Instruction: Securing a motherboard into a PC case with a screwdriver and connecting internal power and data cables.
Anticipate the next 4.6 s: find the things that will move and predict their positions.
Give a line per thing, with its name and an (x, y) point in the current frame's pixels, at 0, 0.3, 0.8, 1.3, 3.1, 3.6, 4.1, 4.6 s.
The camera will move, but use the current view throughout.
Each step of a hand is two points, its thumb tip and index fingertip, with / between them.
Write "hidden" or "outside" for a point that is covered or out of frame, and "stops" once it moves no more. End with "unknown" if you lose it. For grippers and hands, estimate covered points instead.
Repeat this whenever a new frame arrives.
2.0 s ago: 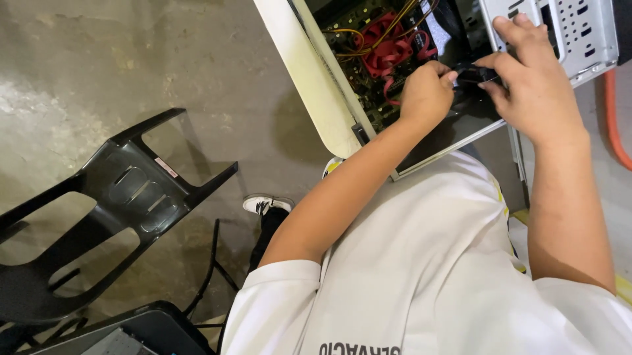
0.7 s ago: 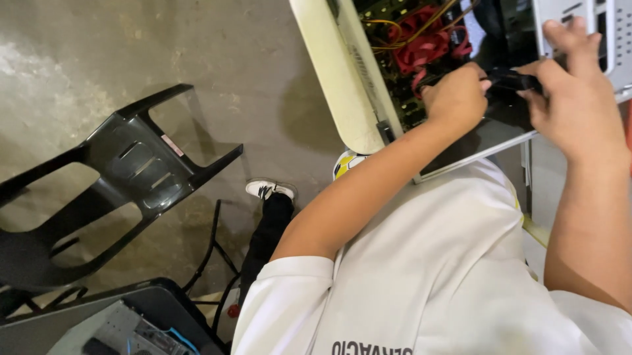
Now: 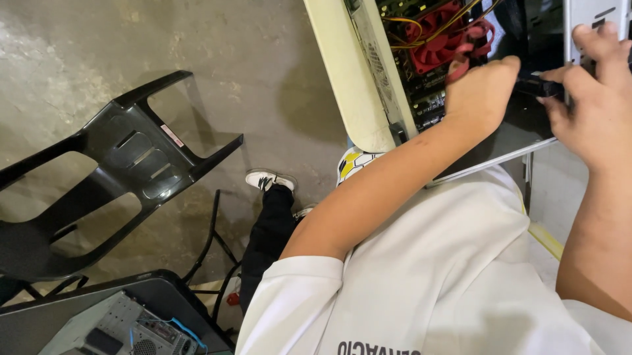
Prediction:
black power cable connector: (538, 87) (539, 85) (538, 87) (534, 86) (536, 74) (542, 73) (544, 74) (544, 81)
red SATA data cable: (457, 67) (457, 63) (457, 62) (454, 62) (440, 59) (448, 54) (458, 55) (460, 63)
left hand: (492, 83)/(503, 83) (488, 86)/(504, 82) (486, 87)/(504, 83) (490, 88)/(504, 82) (479, 80)/(488, 74) (487, 91)/(494, 77) (499, 81)/(509, 73) (508, 73)/(494, 72)

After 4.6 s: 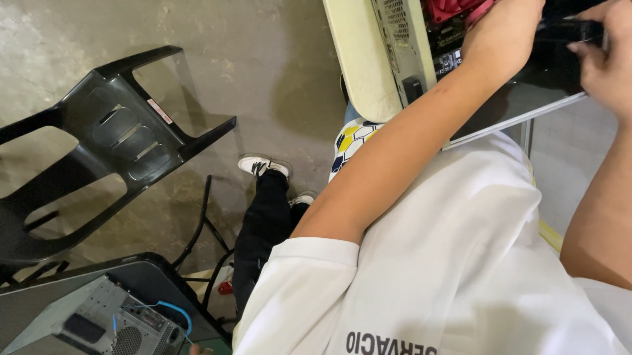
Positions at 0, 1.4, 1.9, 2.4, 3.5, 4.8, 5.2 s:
black power cable connector: (574, 31) (579, 33) (576, 37) (561, 35) (550, 35) (548, 36) (548, 39)
red SATA data cable: (479, 12) hidden hidden hidden hidden (437, 39) (440, 42)
left hand: (533, 22)/(517, 21) (529, 25)/(541, 26) (522, 29)/(536, 33) (509, 30)/(526, 23) (531, 30)/(549, 24) (514, 61)/(526, 51) (494, 44)/(525, 25)
right hand: (583, 35)/(581, 21) (575, 37)/(576, 19) (568, 39)/(570, 21) unknown

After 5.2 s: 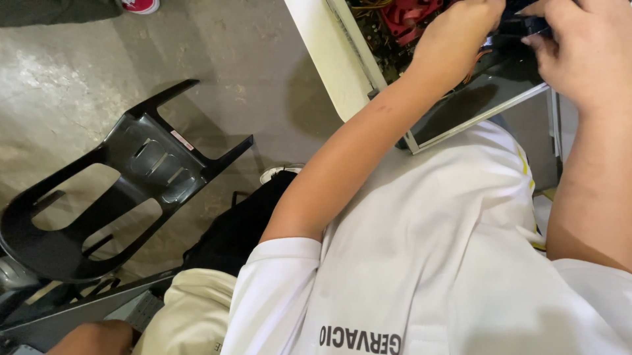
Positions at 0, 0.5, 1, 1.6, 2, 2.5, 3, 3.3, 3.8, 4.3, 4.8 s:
black power cable connector: (521, 26) (526, 33) (523, 34) (522, 34) (517, 38) (515, 35) (517, 33) (512, 34) (517, 32) (521, 28) (522, 26)
red SATA data cable: (412, 45) (420, 47) (417, 51) (415, 56) (419, 58) (418, 54) (422, 43) (422, 44) (423, 45) (424, 41) (427, 41)
left hand: (468, 38)/(493, 17) (469, 21)/(499, 9) (474, 27)/(497, 15) (470, 40)/(497, 15) (485, 41)/(495, 30) (485, 35)/(488, 34) (490, 42)/(484, 30) (480, 36)/(484, 28) (476, 47)/(483, 27) (480, 45)/(487, 25) (480, 34)/(489, 24)
right hand: (533, 39)/(532, 13) (531, 43)/(530, 17) (527, 45)/(526, 20) (527, 46)/(526, 22) (534, 54)/(527, 24) (524, 50)/(533, 24) (527, 45)/(538, 22) (522, 49)/(534, 23) (535, 45)/(535, 24) (536, 38)/(531, 21) (534, 38)/(531, 20)

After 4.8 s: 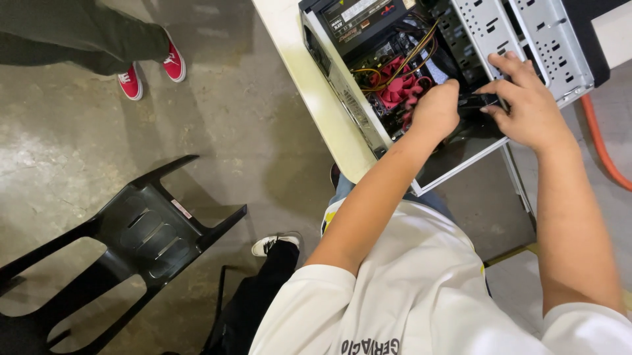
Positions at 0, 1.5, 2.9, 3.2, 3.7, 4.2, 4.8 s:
red SATA data cable: (408, 113) (440, 88) (424, 79) (425, 76) (400, 108) stops
left hand: (447, 108)/(452, 101) (472, 105)/(465, 121) (452, 96)/(451, 94) (439, 109)/(450, 95) (454, 106)/(456, 102) (455, 105)/(455, 101) (459, 104)/(457, 102)

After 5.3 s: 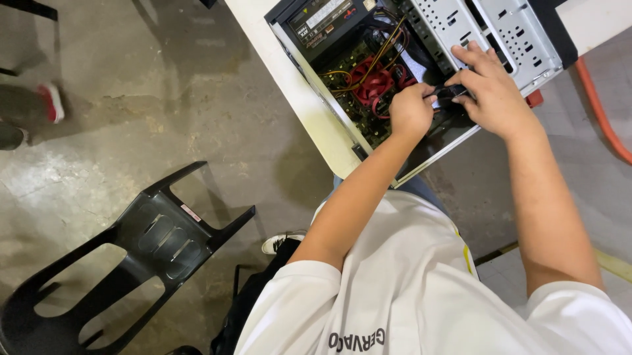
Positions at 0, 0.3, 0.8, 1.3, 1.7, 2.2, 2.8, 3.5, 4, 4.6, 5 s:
left hand: (430, 97)/(432, 93) (428, 101)/(432, 92) (433, 101)/(433, 103) (430, 103)/(425, 104) (431, 102)/(424, 104) (436, 110)/(433, 94) (430, 104)/(433, 98) (437, 109)/(430, 104) (443, 118)/(431, 94) (469, 111)/(454, 85) (426, 102)/(428, 86)
right hand: (459, 98)/(452, 87) (459, 99)/(451, 88) (458, 101)/(453, 89) (447, 105)/(451, 88) (447, 104)/(448, 90) (473, 92)/(478, 51) outside outside outside outside outside

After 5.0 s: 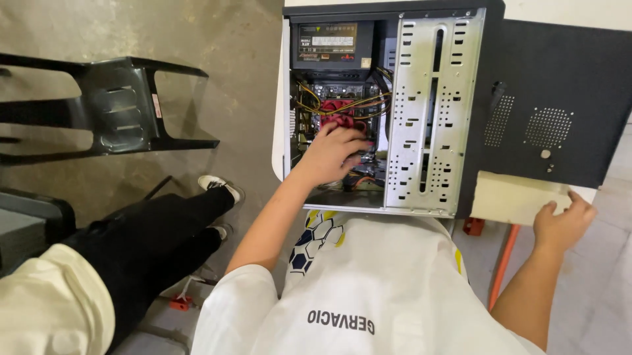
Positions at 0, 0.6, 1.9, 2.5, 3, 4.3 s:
silver coin cell battery: (545, 154) (545, 154) (545, 154) (545, 154) hidden (326, 165)
left hand: (356, 159)/(367, 148) (361, 140)/(369, 135) (340, 135)/(332, 105) (342, 135)/(336, 110) (344, 133)/(337, 110) (310, 160)/(327, 152)
right hand: (554, 201)/(571, 189) (538, 227)/(552, 217) (560, 156)/(568, 145) (544, 149)/(554, 145) (556, 149)/(554, 143) (323, 173)/(330, 152)

